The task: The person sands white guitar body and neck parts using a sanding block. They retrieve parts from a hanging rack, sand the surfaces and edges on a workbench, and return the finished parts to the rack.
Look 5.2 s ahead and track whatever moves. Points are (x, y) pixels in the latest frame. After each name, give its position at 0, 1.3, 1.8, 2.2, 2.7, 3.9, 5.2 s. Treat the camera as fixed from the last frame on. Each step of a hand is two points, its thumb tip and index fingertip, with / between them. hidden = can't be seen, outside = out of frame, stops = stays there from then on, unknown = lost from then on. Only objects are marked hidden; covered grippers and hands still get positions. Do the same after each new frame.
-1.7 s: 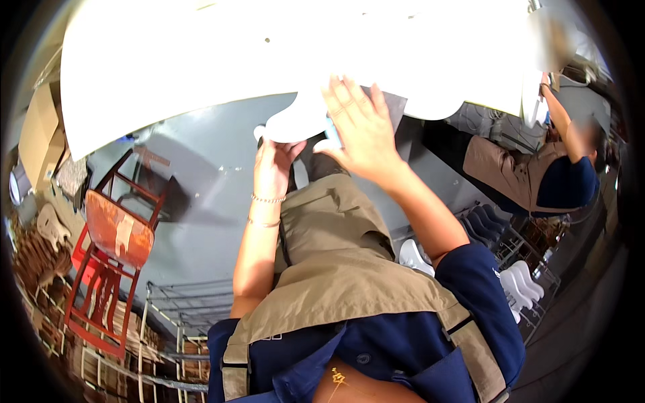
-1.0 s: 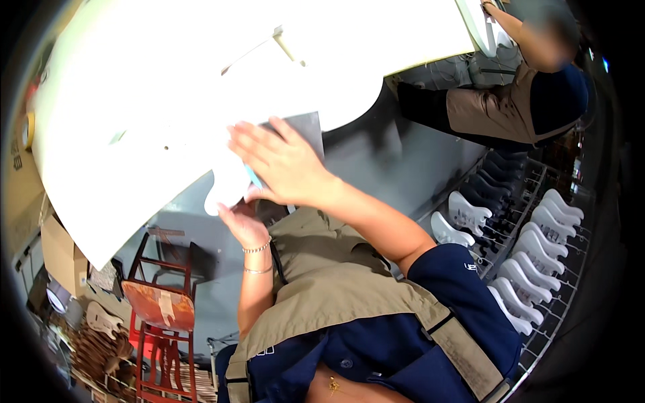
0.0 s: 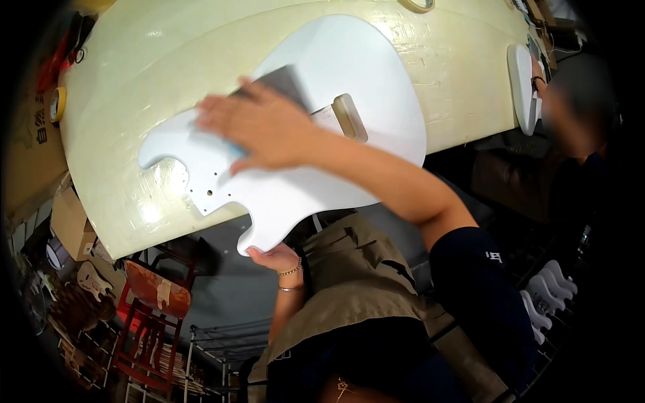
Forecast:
white guitar body: (297, 136) (301, 135) (560, 218) (491, 356) (469, 355) (503, 262) (495, 265)
grey and blue sanding block: (267, 111) outside outside outside outside hidden hidden
left hand: (244, 249)/(246, 222) (218, 238)/(238, 221) (116, 270)/(125, 174) (64, 195)/outside (464, 353)/(492, 326) (491, 253)/(497, 252) (486, 254)/(491, 254)
right hand: (233, 170)/(201, 119) (285, 10)/outside (305, 181)/(357, 142) (449, 332)/(524, 306) (456, 336)/(467, 321) (477, 275)/(471, 276) (485, 271)/(482, 268)

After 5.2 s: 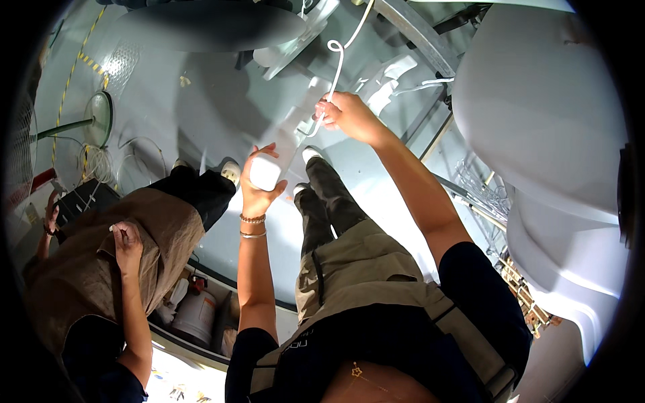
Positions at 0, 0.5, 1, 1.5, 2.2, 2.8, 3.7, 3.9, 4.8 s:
white guitar body: (287, 136) (314, 96) (333, 53) (302, 64) stops
white guitar body: (544, 166) (544, 166) (544, 166) (544, 166) (544, 166) (544, 166) (602, 213) (576, 272) (336, 389)
white wire hook: (337, 69) (339, 10) (339, 10) (339, 10) hidden hidden hidden hidden hidden
left hand: (287, 182)/(275, 156) (314, 138)/(302, 110) (316, 99)/(302, 73) (308, 206)/(293, 190) (348, 277)/(338, 261) (513, 334)/(529, 317) unknown
right hand: (321, 104)/(318, 110) (335, 120)/(348, 98) (360, 174)/(368, 150) (372, 245)/(374, 229) (431, 268)/(415, 266) (542, 318)/(542, 313) unknown

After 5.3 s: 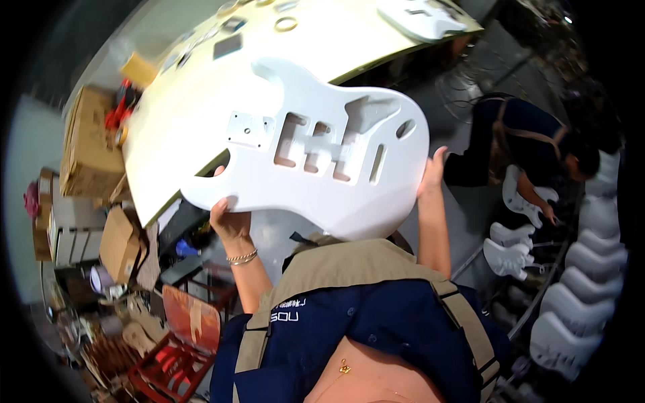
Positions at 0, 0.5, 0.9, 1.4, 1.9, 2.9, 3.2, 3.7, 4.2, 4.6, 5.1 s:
white guitar body: (328, 151) (301, 134) (289, 125) (282, 125) (283, 102) (265, 123) (248, 117) (218, 106) (268, 150) (265, 156) (269, 158)
left hand: (223, 201)/(223, 168) (219, 178)/(220, 163) (212, 154)/(202, 138) (168, 107)/(169, 79) (187, 57)/(167, 60) (162, 59)/(175, 58) (140, 63)/(141, 49) (115, 117)/(122, 122) (197, 176)/(206, 178) (201, 191)/(211, 189) (207, 192)/(223, 207)
right hand: (445, 147)/(406, 142) (407, 72)/(368, 83) (391, 61)/(356, 73) (349, 65)/(340, 64) (356, 58)/(336, 67) (351, 72)/(334, 76) (338, 73)/(323, 78) (333, 50)/(316, 50) (310, 70)/(314, 69) (296, 77)/(306, 61) (287, 114)/(288, 87)

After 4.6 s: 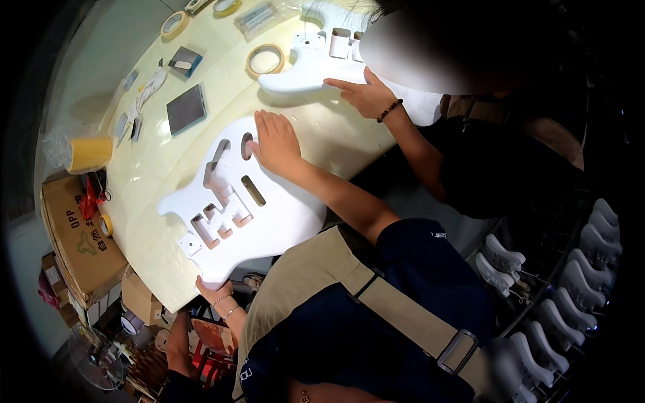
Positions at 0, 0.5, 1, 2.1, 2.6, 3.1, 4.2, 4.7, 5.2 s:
white guitar body: (245, 199) (243, 197) (241, 204) (212, 233) (211, 244) (219, 235) (219, 211) (221, 215) (234, 204)
grey and blue sanding block: (186, 109) (186, 109) (186, 109) hidden (219, 158) (214, 184) (191, 202) (168, 206) (175, 217)
left hand: (194, 277)/(202, 266) (201, 273)/(219, 272) (206, 274)/(232, 279) (204, 255)/(234, 261) (203, 257)/(235, 262) (209, 264)/(230, 271) (210, 263)/(210, 263) stops
right hand: (249, 146)/(257, 117) (251, 203)/(242, 169) (265, 171)/(257, 140) (225, 137)/(196, 118) (235, 167)/(209, 143) (227, 188)/(199, 166) (211, 216)/(181, 192) (183, 224)/(159, 204) (187, 234)/(163, 216)

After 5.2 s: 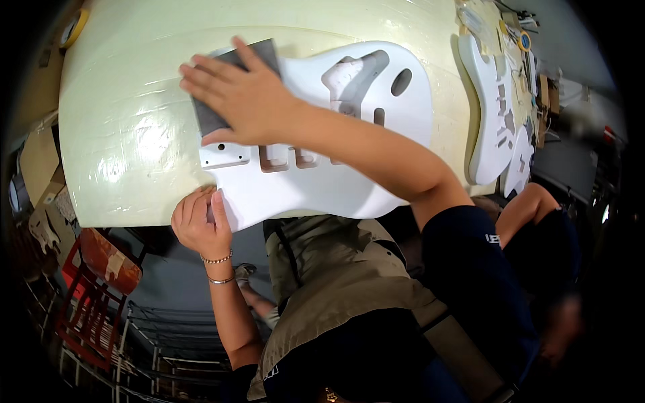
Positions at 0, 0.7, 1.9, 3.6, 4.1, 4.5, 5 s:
white guitar body: (322, 141) (310, 134) (303, 136) (314, 132) (313, 127) (312, 120) (304, 141)
grey and blue sanding block: (237, 91) (402, 127) (407, 169) (416, 123) (336, 206) (381, 197) (390, 186)
left hand: (217, 191)/(213, 192) (204, 194)/(202, 193) (197, 199)/(195, 195) (209, 197)/(207, 186) (204, 195)/(202, 184) (204, 196)/(203, 184) (212, 197)/(211, 186)
right hand: (215, 127)/(201, 69) (367, 142)/(382, 98) (380, 180)/(392, 134) (390, 124)/(415, 98) (298, 216)/(338, 168) (370, 191)/(401, 163) (343, 187)/(380, 157)

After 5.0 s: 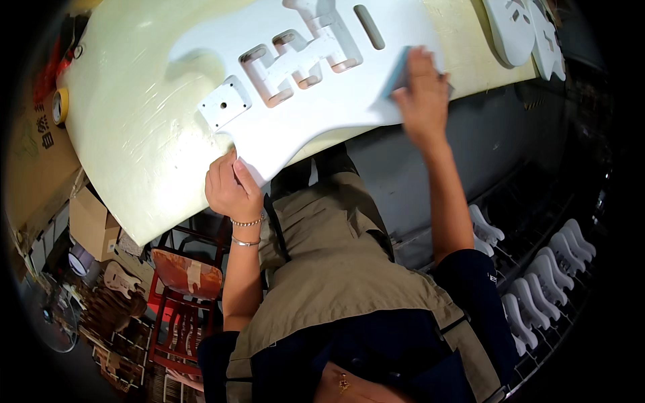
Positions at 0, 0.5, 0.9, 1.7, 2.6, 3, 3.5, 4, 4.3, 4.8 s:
white guitar body: (307, 71) (298, 77) (292, 79) (309, 73) (316, 60) (300, 64) (283, 52) hidden hidden hidden
grey and blue sanding block: (415, 83) (361, 102) (280, 128) (266, 169) (378, 46) (410, 0) (420, 27) (583, 56) hidden hidden
left hand: (237, 158)/(235, 150) (237, 169)/(236, 153) (245, 192)/(219, 175) (242, 199)/(206, 194) (231, 183)/(224, 173) (212, 166)/(210, 168) (191, 180)/(196, 169) unknown
right hand: (368, 101)/(392, 57) (320, 141)/(336, 80) (260, 172)/(246, 115) (266, 207)/(233, 165) (346, 84)/(349, 34) (382, 34)/outside (392, 45)/(413, 3) unknown

